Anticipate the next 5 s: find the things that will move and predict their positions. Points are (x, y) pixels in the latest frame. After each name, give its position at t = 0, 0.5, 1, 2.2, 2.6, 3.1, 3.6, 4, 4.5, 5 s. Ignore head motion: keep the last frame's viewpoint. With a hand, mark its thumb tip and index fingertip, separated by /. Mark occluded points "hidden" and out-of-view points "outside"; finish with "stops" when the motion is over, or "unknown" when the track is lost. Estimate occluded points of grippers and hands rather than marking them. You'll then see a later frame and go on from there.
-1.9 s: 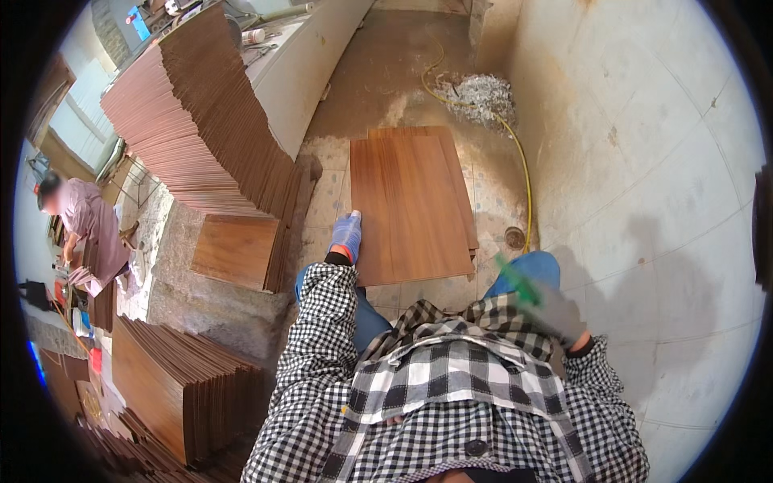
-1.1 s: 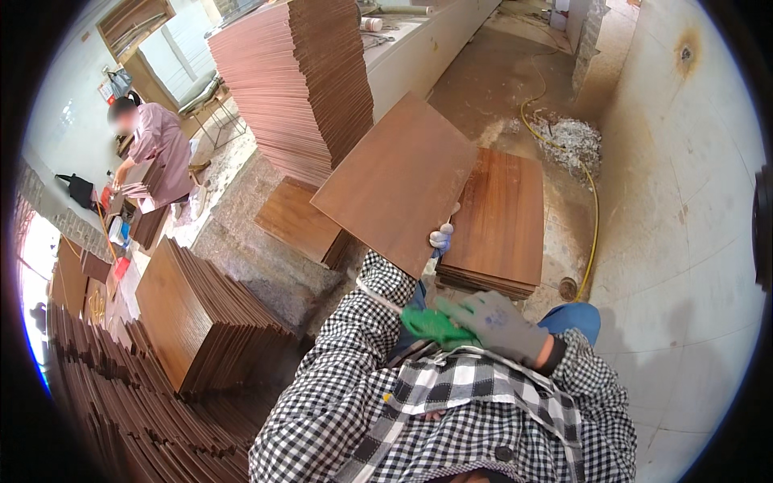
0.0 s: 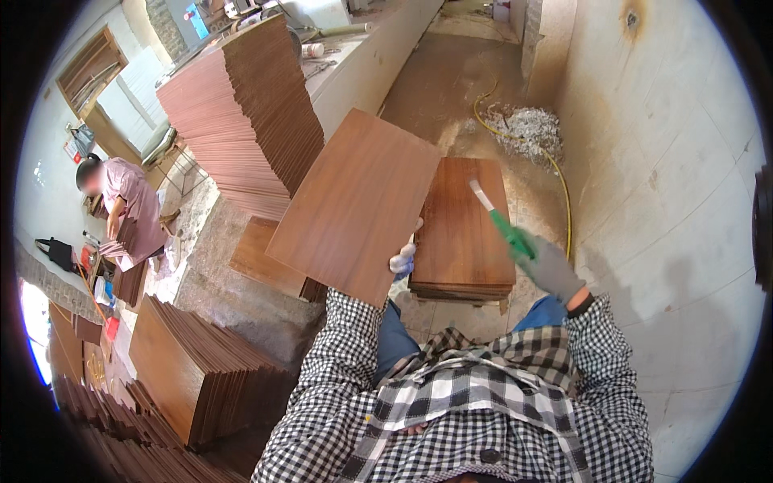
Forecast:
green air blow gun: (507, 232) (439, 197) (517, 262) (446, 204) (490, 193) (499, 255) (507, 263) (460, 335) (529, 326) (504, 284)
brown wood-grain panel: (356, 205) (365, 212) (341, 211) (325, 244) (283, 268) (171, 356) (166, 364) stops
brown wood-grain panel: (465, 223) (465, 223) (465, 223) (465, 223) (465, 223) (465, 223) (465, 223) (465, 223) (459, 220) (450, 236)
left hand: (374, 215)/(419, 224) (379, 221)/(429, 231) (379, 226)/(413, 228) (288, 252)/(294, 263) (249, 271)/(256, 279) (140, 384)/(147, 391) (222, 374)/(202, 342) (354, 253)/(357, 249) (423, 242)/(406, 235) (410, 261)/(402, 244)
right hand: (508, 248)/(509, 230) (444, 212)/(447, 197) (521, 292)/(511, 272) (445, 243)/(449, 217) (491, 213)/(481, 200) (506, 277)/(501, 265) (512, 284)/(506, 266) (475, 349)/(475, 322) (533, 350)/(537, 327) (504, 302)/(514, 279)

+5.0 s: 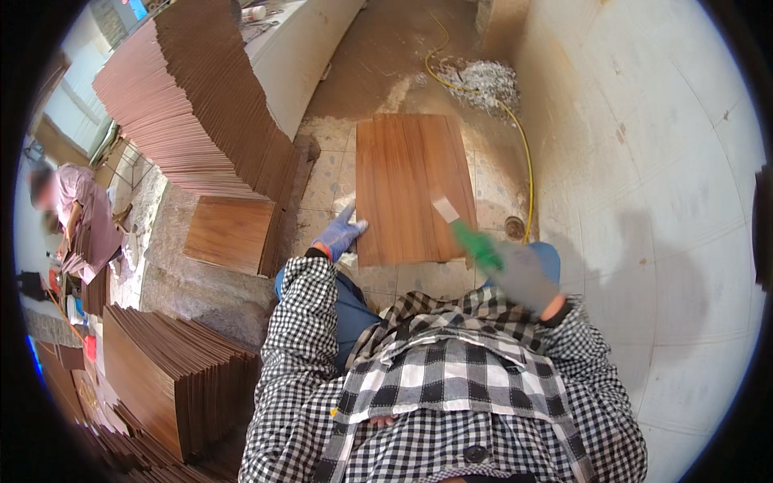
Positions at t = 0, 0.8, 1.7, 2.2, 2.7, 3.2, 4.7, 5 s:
green air blow gun: (473, 243) (471, 257) (495, 244) (426, 287) (421, 299) (438, 280) (459, 257) (462, 237)
brown wood-grain panel: (411, 193) (404, 209) (399, 206) (301, 180) (314, 174) (308, 178) (114, 317) (122, 373)
left hand: (369, 223)/(359, 205) (346, 204)/(347, 208) (341, 199)/(342, 205) (337, 186)/(370, 189) (339, 182)/(384, 188) (326, 185)/(377, 185) (141, 291)/(163, 267) (122, 390)/(131, 403)
right hand: (475, 263)/(484, 237) (478, 273)/(487, 247) (493, 266)/(501, 240) (445, 302)/(429, 258) (451, 300)/(435, 273) (464, 275)/(456, 235) (475, 272)/(465, 261) (474, 259)/(466, 242)

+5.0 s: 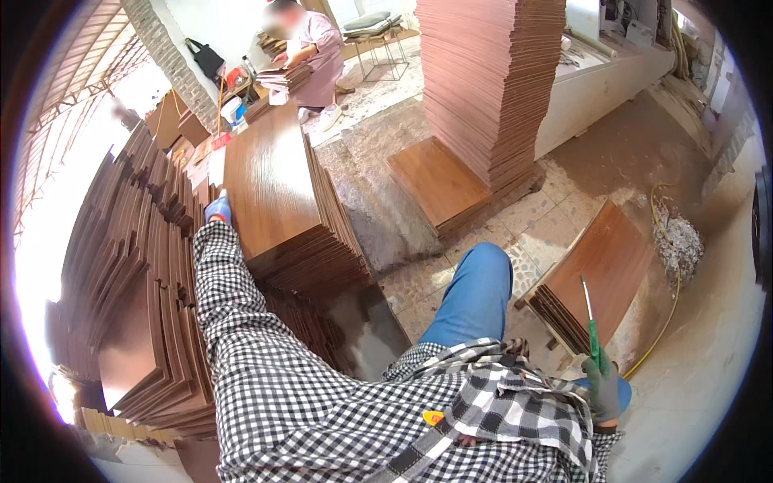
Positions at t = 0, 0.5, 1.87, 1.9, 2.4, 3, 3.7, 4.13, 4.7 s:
green air blow gun: (594, 342) (601, 353) (562, 321) (574, 310) (595, 316) (557, 413) (563, 349) (516, 356) (582, 346)
brown wood-grain panel: (268, 181) (287, 192) stops
brown wood-grain panel: (600, 273) (600, 273) (585, 289) (581, 290) (570, 288) (570, 282) (559, 203) stops
left hand: (225, 188)/(219, 202) (243, 158)/(239, 154) (536, 286)/(540, 276) (531, 287)/(536, 277) (542, 254)/(538, 263) (532, 243)/(527, 246) (549, 234)/(558, 256) (558, 227)/(577, 253) (554, 228)/(579, 259)
right hand: (588, 364)/(591, 348) (589, 373)/(596, 357) (562, 343)/(575, 333) (566, 332)/(578, 324) (599, 324)/(605, 320) (554, 432)/(569, 410) (549, 375)/(578, 333) (544, 363)/(559, 329) (596, 358)/(609, 335)

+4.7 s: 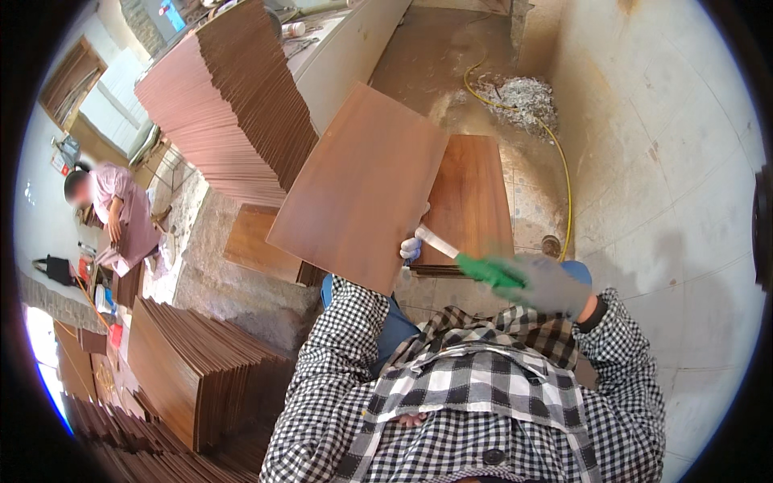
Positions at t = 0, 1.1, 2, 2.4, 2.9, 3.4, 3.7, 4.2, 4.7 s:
green air blow gun: (483, 270) (479, 302) (493, 145) (521, 266) (517, 233) (520, 233) (394, 270) (236, 322) (208, 325)
brown wood-grain panel: (360, 187) (373, 190) (407, 196) (358, 187) (346, 183) (159, 344) (164, 352) (171, 365) (165, 360)
left hand: (377, 204)/(419, 207) (393, 206)/(428, 216) (421, 216)/(457, 232) (389, 204)/(417, 213) (298, 205)/(321, 202) (139, 374)/(142, 375) (145, 388)/(154, 398) (154, 389)/(164, 398) (160, 363)/(153, 368)
right hand: (504, 270)/(500, 240) (496, 317)/(483, 284) (482, 173)/(479, 166) (519, 306)/(507, 280) (524, 245)/(515, 246) (527, 245)/(519, 242) (418, 277)/(395, 280) (243, 313)/(261, 321) (217, 337)/(226, 317)

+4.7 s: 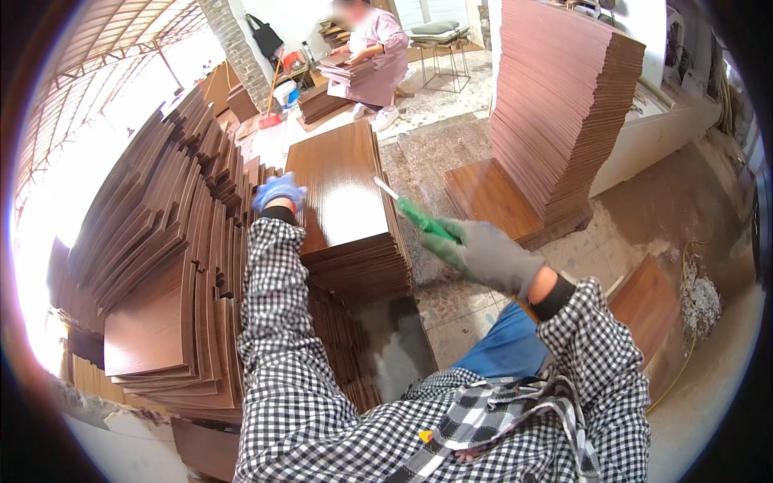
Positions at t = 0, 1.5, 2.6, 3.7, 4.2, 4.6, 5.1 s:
green air blow gun: (419, 219) (295, 187) (597, 252) (578, 474) (642, 398) (623, 380) (604, 346)
brown wood-grain panel: (644, 304) (644, 304) (644, 304) (624, 333) (622, 332) (614, 331) (602, 332)
left hand: (307, 183)/(294, 178) (284, 155)/(295, 167) (591, 199)/(599, 221) (589, 330)/(586, 312) (583, 316)/(578, 311) (573, 315)/(569, 314) (580, 289)/(571, 296)
right hand: (424, 237)/(434, 229) (564, 293)/(545, 294) (599, 321)/(634, 275) outside/(576, 476) (621, 414)/(623, 409) (607, 398)/(607, 398) (608, 357)/(611, 363)

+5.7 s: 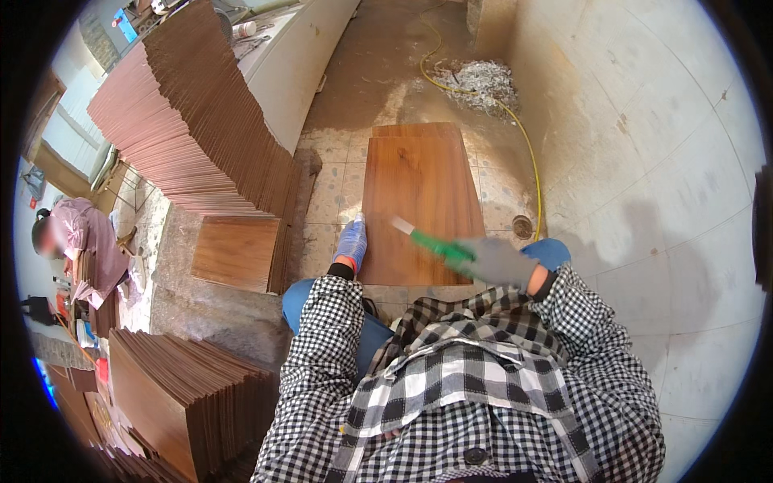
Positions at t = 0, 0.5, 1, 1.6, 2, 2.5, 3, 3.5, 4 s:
green air blow gun: (437, 246) (497, 274) (516, 292) (407, 337) (440, 296) (457, 315) (434, 210) (500, 184) (467, 271)
brown wood-grain panel: (418, 211) (415, 213) (411, 208) (316, 185) (322, 181) (318, 181) (337, 183) (341, 175) (391, 177)
left hand: (360, 216)/(361, 218) (360, 214)/(361, 221) (355, 207)/(351, 218) (350, 201)/(378, 195) (348, 200)/(388, 198) (339, 196)/(389, 198) (357, 201)/(409, 212) (362, 209)/(401, 217) (352, 203)/(353, 206)
right hand: (453, 253)/(464, 245) (514, 285)/(515, 278) (528, 307)/(526, 294) (435, 340)/(416, 296) (464, 316)/(452, 283) (485, 310)/(476, 274) (452, 214)/(462, 201) (488, 216)/(489, 200) (489, 272)/(489, 235)

